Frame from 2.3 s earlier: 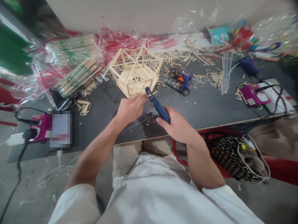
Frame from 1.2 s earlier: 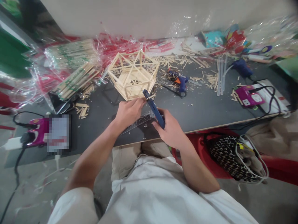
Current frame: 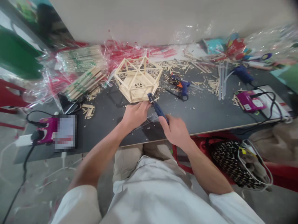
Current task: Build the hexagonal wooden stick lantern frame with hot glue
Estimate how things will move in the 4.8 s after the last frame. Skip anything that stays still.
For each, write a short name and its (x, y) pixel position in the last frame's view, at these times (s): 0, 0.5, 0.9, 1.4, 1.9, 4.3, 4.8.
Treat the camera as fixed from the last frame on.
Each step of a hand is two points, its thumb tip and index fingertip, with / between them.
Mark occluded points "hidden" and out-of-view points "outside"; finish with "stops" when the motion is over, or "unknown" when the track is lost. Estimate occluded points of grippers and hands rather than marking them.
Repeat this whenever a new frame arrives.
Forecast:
blue-handled cutters: (157, 108) (170, 107) (205, 100) (213, 102) stops
short cut wooden stick: (151, 104) (147, 99) (129, 86) (144, 86) outside (143, 86) (141, 87)
left hand: (148, 104)/(149, 106) (145, 102)/(145, 102) (127, 88)/(130, 87) (141, 84)/(144, 89) (98, 15)/(110, 32) (141, 89)/(139, 90) (139, 88)/(134, 90)
right hand: (159, 116)/(164, 126) (174, 117)/(177, 124) (200, 106)/(213, 106) (169, 91)/(169, 75) (144, 30)/(153, 46) (148, 88)/(148, 87) (147, 89)/(149, 88)

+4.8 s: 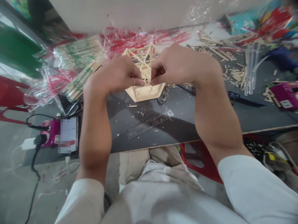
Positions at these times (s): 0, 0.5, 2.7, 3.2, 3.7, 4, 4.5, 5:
blue hot glue gun with orange trigger: (203, 80) (203, 80) (203, 80) (207, 70) hidden hidden hidden (160, 58)
short cut wooden stick: (147, 83) (149, 83) (134, 63) (99, 22) (137, 40) (138, 43) stops
left hand: (144, 85)/(138, 87) (143, 84)/(138, 88) (138, 76)/(134, 79) (106, 46)/(104, 50) (130, 53)/(135, 51) (131, 53)/(135, 52) stops
right hand: (154, 85)/(156, 85) (158, 77)/(161, 74) unknown

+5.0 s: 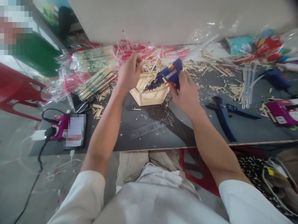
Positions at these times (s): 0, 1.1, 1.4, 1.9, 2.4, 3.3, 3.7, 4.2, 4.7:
blue hot glue gun with orange trigger: (169, 74) (171, 74) (173, 74) (174, 73) (195, 65) (190, 69) (194, 69) (197, 68) (204, 64)
right hand: (170, 86)/(169, 76) (170, 85)/(171, 74) (174, 85)/(176, 75) (173, 84)/(175, 76) (181, 80)/(190, 73) (184, 78)/(188, 74) (187, 79)/(195, 77) (192, 81)/(199, 76) (192, 80)/(203, 77)

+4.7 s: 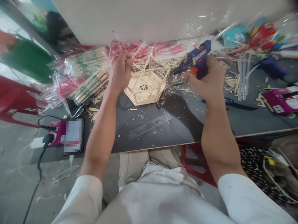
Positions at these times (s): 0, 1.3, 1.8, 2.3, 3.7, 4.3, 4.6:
blue hot glue gun with orange trigger: (196, 59) (195, 82) stops
short cut wooden stick: (137, 52) (149, 85) (149, 86) (149, 87) (147, 89) stops
left hand: (132, 61)/(135, 64) (145, 86)/(143, 87) (149, 85)/(144, 87) (148, 88)/(144, 87) (138, 82)/(139, 82) (141, 92)/(137, 90) (135, 93)/(136, 92)
right hand: (186, 76)/(196, 72) (154, 87)/(150, 85) (150, 90)/(148, 88) (150, 90)/(148, 88) (154, 94)/(155, 86) (154, 92)/(155, 87) (155, 91)/(155, 87)

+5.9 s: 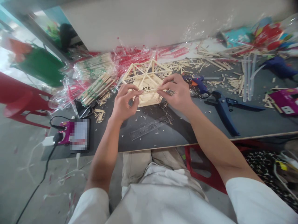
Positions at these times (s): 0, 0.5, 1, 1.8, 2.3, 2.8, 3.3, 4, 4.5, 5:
left hand: (137, 96)/(143, 93) (141, 97)/(141, 93) (141, 96)/(142, 94) (140, 95)/(140, 97) (140, 95)/(140, 98) (139, 97)/(142, 95) (117, 88)/(125, 87) (125, 89)/(127, 99) (140, 97)/(133, 104) (128, 91)/(124, 88)
right hand: (157, 92)/(157, 91) (157, 92)/(157, 91) (157, 92)/(157, 90) (157, 92)/(157, 90) (157, 92)/(158, 90) (158, 92)/(157, 90) (168, 83)/(163, 82) (179, 76)/(173, 76) (169, 82)/(172, 70) (165, 86)/(165, 77)

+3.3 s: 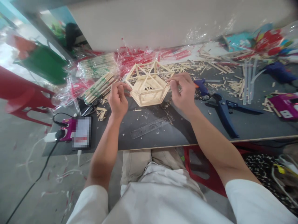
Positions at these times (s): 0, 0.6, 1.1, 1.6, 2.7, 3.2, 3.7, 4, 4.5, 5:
long wooden stick: hidden hidden hidden hidden hidden hidden (122, 79) (123, 77) (123, 45) (171, 78)
left hand: (120, 87)/(128, 86) (128, 88)/(129, 98) (142, 97)/(135, 103) (131, 90)/(127, 88) (107, 84)/(108, 80) (110, 84)/(109, 83) (125, 87)/(124, 88) (120, 84)/(118, 86) (115, 66)/(117, 63) (150, 83)/(151, 84)
right hand: (171, 84)/(166, 83) (181, 78)/(175, 77) (171, 83)/(174, 71) (167, 87)/(168, 78) (162, 91)/(162, 84) (162, 91)/(161, 84) (162, 92)/(162, 85) (161, 92)/(162, 85) (172, 84)/(170, 76) (186, 71)/(181, 78)

